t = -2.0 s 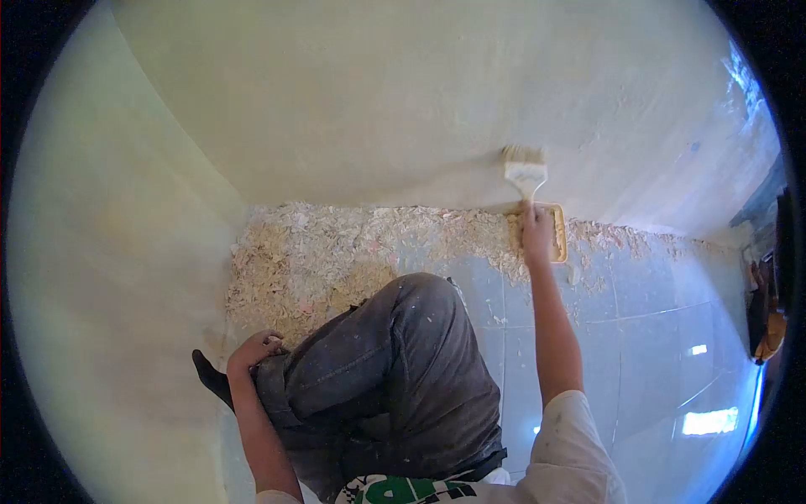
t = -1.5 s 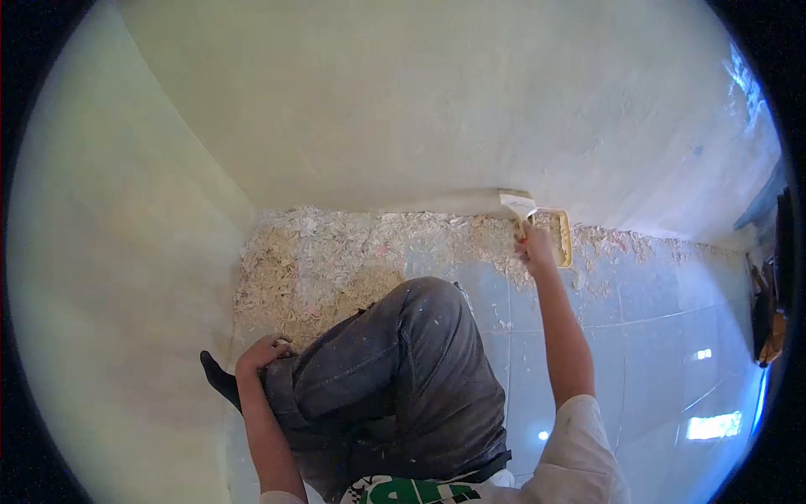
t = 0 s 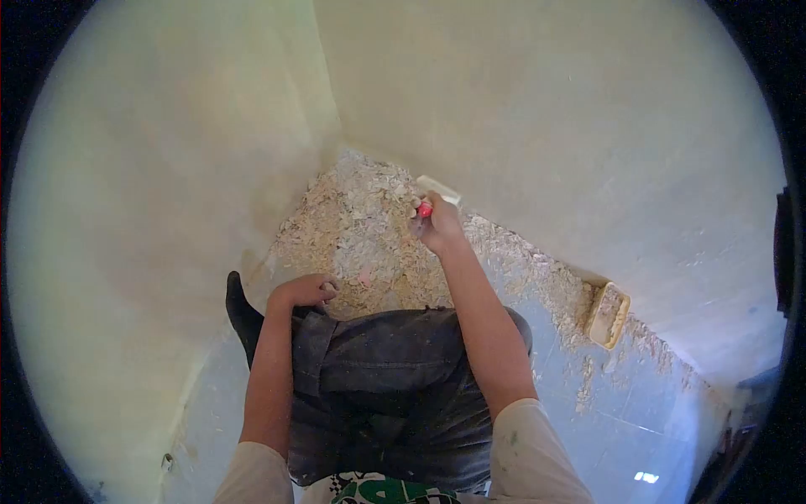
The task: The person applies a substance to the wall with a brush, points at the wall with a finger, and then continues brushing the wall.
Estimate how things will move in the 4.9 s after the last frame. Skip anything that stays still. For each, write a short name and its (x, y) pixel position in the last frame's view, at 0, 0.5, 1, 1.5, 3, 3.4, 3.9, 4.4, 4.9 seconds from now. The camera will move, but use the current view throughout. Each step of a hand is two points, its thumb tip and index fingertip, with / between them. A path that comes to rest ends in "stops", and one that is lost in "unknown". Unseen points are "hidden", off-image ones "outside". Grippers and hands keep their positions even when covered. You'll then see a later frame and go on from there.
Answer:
wide white paintbrush: (436, 193) (500, 139) (479, 179) (469, 200) (432, 179) (386, 191) (374, 159) (321, 80) (417, 185)
right hand: (434, 183)/(423, 189) (479, 158)/(466, 158) (470, 181)/(459, 187) (460, 196)/(456, 200) (426, 192)/(418, 201) (399, 214)/(404, 197) (395, 178)/(391, 158) (338, 99)/(336, 83) (447, 200)/(440, 186)

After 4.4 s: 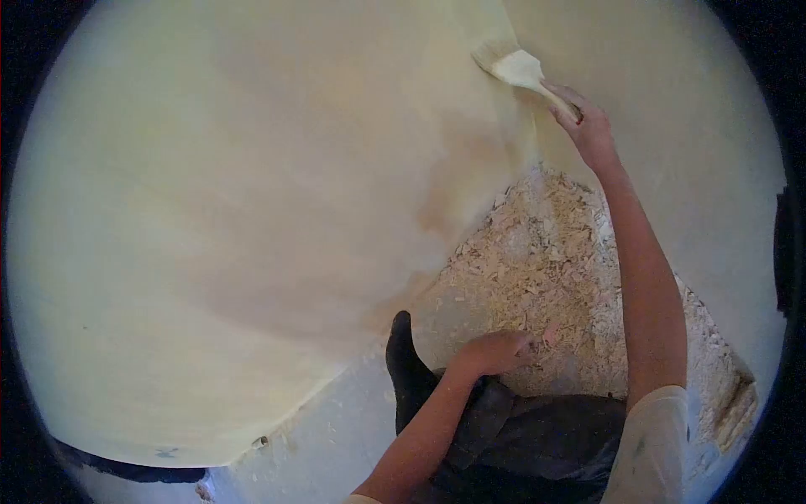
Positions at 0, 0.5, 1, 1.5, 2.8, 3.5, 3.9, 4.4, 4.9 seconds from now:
wide white paintbrush: (526, 74) (646, 252) hidden hidden hidden hidden hidden hidden hidden
left hand: (529, 357)/(526, 344) (522, 360)/(522, 345) (508, 361)/(510, 351) (502, 367)/(501, 358) stops
right hand: (553, 107)/(548, 82) (675, 282)/(669, 259) unknown

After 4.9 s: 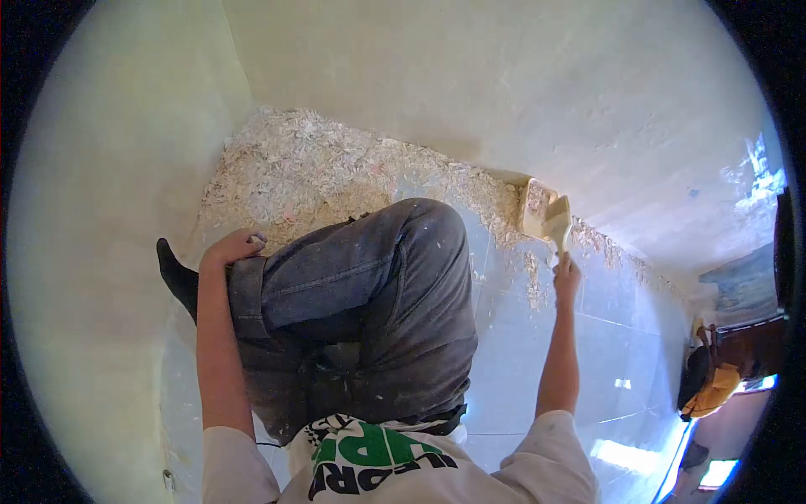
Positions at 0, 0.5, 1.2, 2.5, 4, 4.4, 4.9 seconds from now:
left hand: (262, 246)/(262, 243) (260, 246)/(260, 241) (262, 249)/(261, 241) (288, 242)/(289, 240) (293, 248)/(296, 246) stops
right hand: (567, 253)/(555, 259) (559, 259)/(549, 263) (546, 275)/(546, 264) unknown

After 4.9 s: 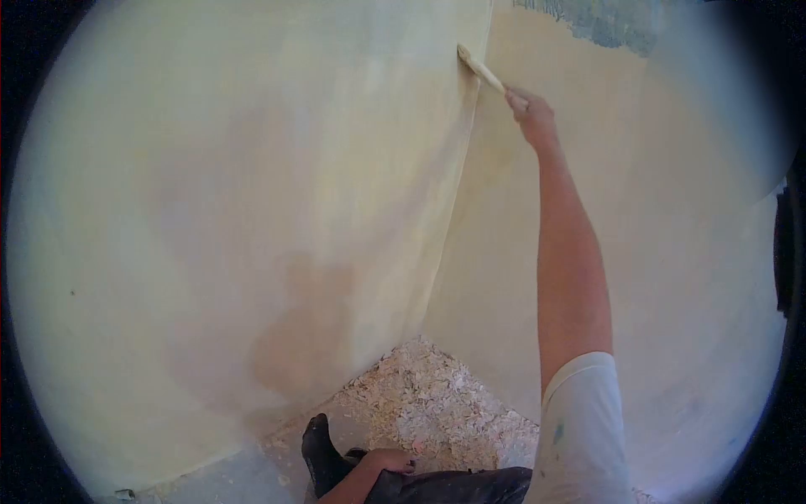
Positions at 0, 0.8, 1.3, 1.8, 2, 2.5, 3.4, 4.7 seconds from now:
wide white paintbrush: (489, 77) (467, 222) (500, 68) (483, 115) (479, 176) (498, 75) (473, 208) (456, 409)
right hand: (508, 94)/(509, 88) (491, 222)/(491, 215) (521, 88)/(519, 81) (501, 136)/(498, 124) (503, 188)/(496, 177) (523, 102)/(520, 84) (499, 214)/(491, 201) (464, 428)/(464, 416)

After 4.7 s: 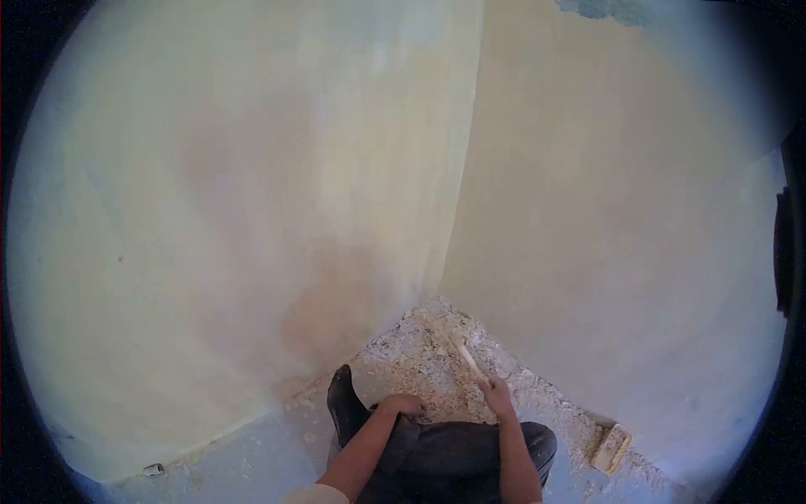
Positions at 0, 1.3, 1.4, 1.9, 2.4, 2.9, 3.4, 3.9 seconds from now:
wide white paintbrush: (471, 362) (441, 377) (442, 373) (439, 359) (382, 362) (271, 431) (278, 454) (133, 361)
left hand: (423, 417)/(421, 418) (423, 418)/(425, 409) (428, 411)/(430, 400) (161, 303)/(131, 267) (253, 456)/(246, 430) (274, 470)/(284, 454) (299, 475)/(311, 469) (142, 385)/(166, 395)
right hand: (479, 380)/(479, 369) (462, 395)/(460, 378) (461, 391)/(459, 374) (458, 378)/(458, 364) (397, 403)/(400, 379) (298, 461)/(291, 451) (308, 483)/(305, 460) (368, 428)/(365, 414)

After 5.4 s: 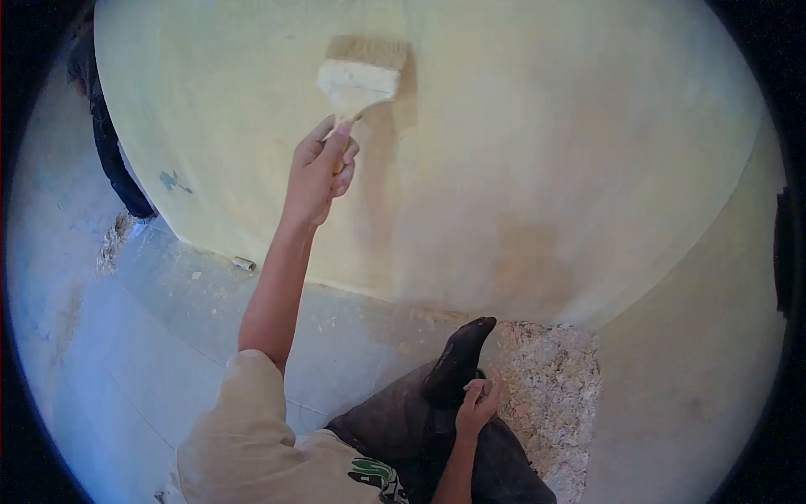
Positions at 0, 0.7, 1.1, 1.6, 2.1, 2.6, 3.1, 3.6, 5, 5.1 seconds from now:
wide white paintbrush: (354, 92) (355, 124) (332, 133) (374, 156) (381, 142) (374, 139) (382, 97) (382, 197) (373, 135) (369, 175)
left hand: (347, 123)/(358, 128) (345, 156)/(357, 164) (324, 166)/(342, 167) (366, 184)/(378, 187) (374, 169)/(386, 172) (366, 172)/(380, 173) (371, 123)/(382, 133) (371, 222)/(385, 226) (365, 164)/(378, 161) (364, 201)/(373, 197)

